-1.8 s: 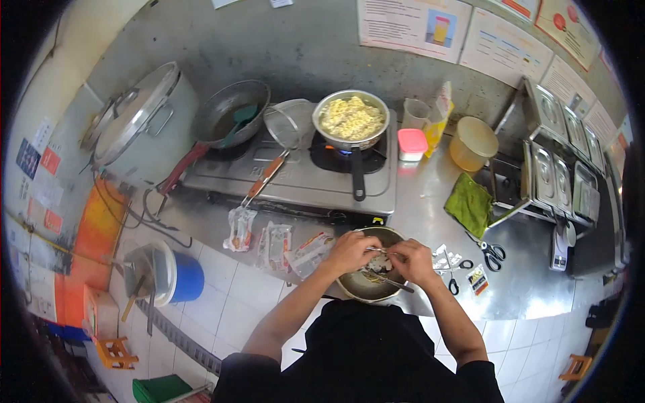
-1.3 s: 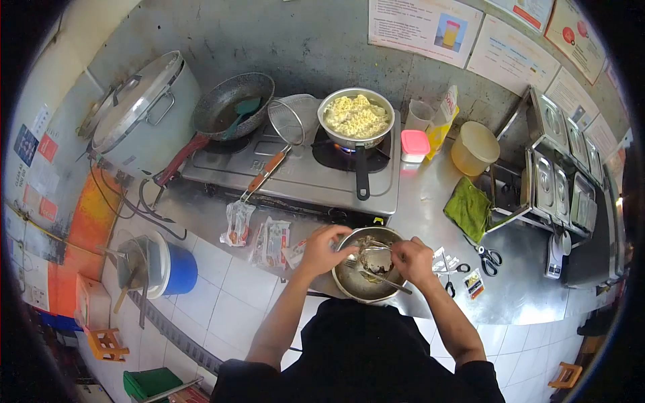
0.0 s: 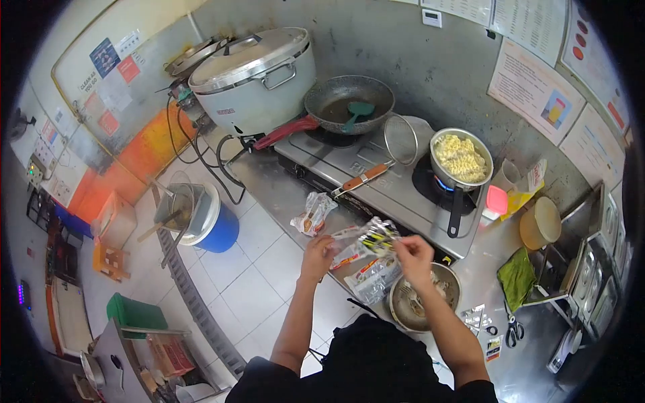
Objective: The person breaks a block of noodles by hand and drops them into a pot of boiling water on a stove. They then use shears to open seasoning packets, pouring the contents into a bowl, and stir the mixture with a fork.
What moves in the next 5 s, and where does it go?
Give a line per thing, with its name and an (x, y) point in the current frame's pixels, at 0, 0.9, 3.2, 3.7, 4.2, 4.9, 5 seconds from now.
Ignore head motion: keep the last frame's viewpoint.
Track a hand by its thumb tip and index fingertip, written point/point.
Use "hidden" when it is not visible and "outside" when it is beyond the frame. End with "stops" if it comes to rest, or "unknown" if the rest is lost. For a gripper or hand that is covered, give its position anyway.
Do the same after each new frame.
silver seasoning powder packet: (373, 237) (341, 244) hidden hidden hidden hidden hidden
clear oil and sauce sachet: (493, 349) hidden hidden hidden hidden (530, 336) (534, 329)
small black scissors: (486, 328) hidden (509, 344) (513, 356) (516, 368) (539, 372) (538, 375)
left hand: (332, 248)/(333, 242) (340, 261)/(331, 232) (492, 377)/(501, 368) unknown
right hand: (396, 243)/(398, 243) (355, 257)/(353, 256) (510, 357)/(510, 347) unknown

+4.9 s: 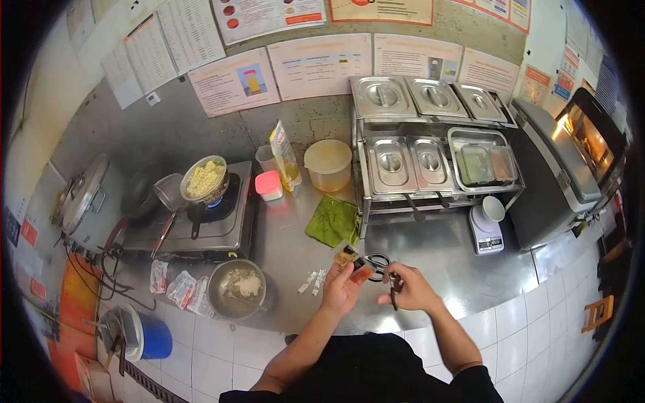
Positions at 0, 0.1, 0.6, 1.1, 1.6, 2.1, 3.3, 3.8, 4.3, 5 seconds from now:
clear oil and sauce sachet: (353, 263) (348, 255) (352, 256) (352, 257) (352, 260) (340, 263) (230, 281) stops
small black scissors: (393, 289) (395, 292) (393, 280) (392, 278) (387, 277) (366, 274) (300, 284) (291, 284) stops
left hand: (350, 263)/(352, 253) (354, 264)/(351, 252) (364, 266)/(355, 248) (365, 264)/(355, 248) (368, 270)/(358, 254) (355, 273)/(346, 256) (239, 292)/(236, 275) (223, 282)/(229, 273) (227, 279)/(230, 275) (225, 277)/(226, 275)
right hand: (380, 296)/(392, 278) (383, 308)/(391, 284) (384, 301)/(397, 281) (385, 299)/(397, 279) (380, 299)/(390, 278) (359, 295)/(367, 275) (296, 301)/(310, 283) (265, 290)/(267, 269) (231, 275)/(233, 273) (231, 273)/(234, 271)

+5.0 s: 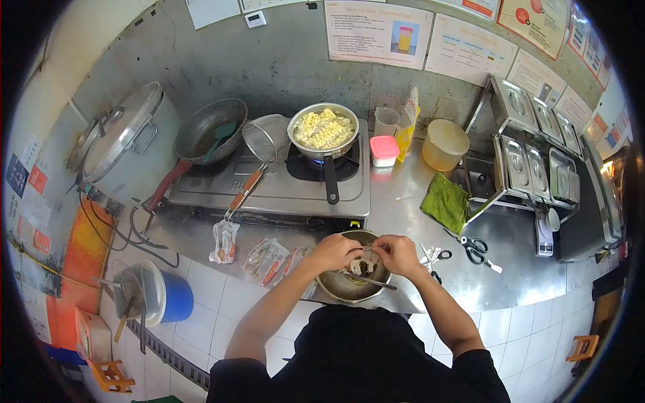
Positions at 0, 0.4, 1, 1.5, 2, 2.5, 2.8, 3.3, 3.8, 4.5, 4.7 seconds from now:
clear oil and sauce sachet: (367, 253) (365, 255) (366, 253) (366, 251) (359, 253) (253, 252) (254, 261) hidden hidden hidden hidden
small black scissors: (433, 264) (433, 264) (433, 264) (433, 264) (433, 264) (433, 264) (433, 264) (433, 264) (440, 270) (458, 260) (458, 260)
left hand: (362, 253)/(358, 250) (360, 252)/(358, 250) (359, 256)/(360, 250) (357, 252)/(357, 247) (321, 254)/(316, 239) (261, 282)/(248, 272) (262, 284)/(250, 277) (274, 301)/(269, 299) (439, 301)/(438, 295) (442, 267)/(435, 253) (435, 273)/(429, 256)
right hand: (375, 249)/(376, 247) (369, 249)/(370, 246) (374, 248)/(375, 246) (376, 247)/(376, 245) (379, 249)/(379, 247) (272, 241)/(270, 239) (265, 258)/(257, 255) (420, 258)/(425, 239) (446, 283)/(451, 261) (490, 266)/(493, 252) (500, 272)/(500, 266)

